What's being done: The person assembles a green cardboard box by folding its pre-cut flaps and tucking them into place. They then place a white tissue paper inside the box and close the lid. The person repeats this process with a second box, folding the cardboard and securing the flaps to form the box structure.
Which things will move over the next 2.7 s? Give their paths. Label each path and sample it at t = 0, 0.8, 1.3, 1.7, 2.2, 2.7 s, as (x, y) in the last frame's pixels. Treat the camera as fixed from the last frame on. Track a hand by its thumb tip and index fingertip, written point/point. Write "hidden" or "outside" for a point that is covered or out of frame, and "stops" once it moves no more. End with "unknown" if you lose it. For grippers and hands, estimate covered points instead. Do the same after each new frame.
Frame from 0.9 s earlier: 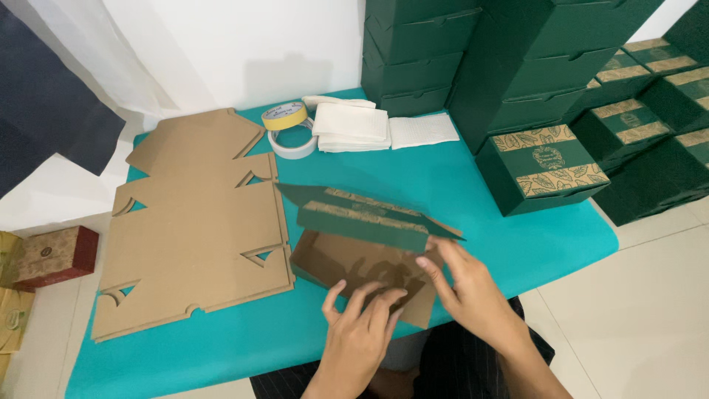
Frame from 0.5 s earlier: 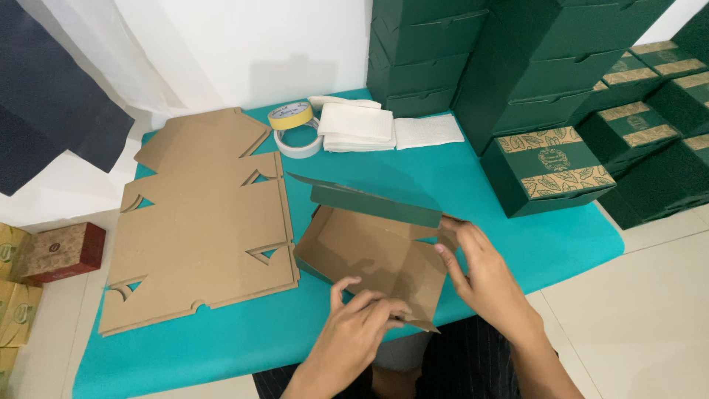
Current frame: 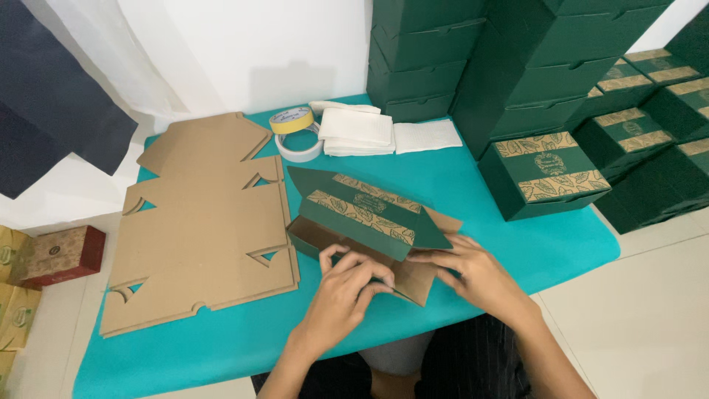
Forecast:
green cardboard box with patterned lid: (369, 233) (361, 221) (360, 215) (352, 203) stops
left hand: (380, 276)/(387, 287) (330, 288)/(334, 293) (334, 288)/(337, 287) (333, 263)/(332, 264) (338, 265)/(331, 266) (347, 263)/(339, 265)
right hand: (428, 276)/(407, 258) (400, 260)/(396, 241) (390, 255)/(385, 254) (372, 258)/(381, 253) (374, 255)/(371, 245) (377, 255)/(364, 252)

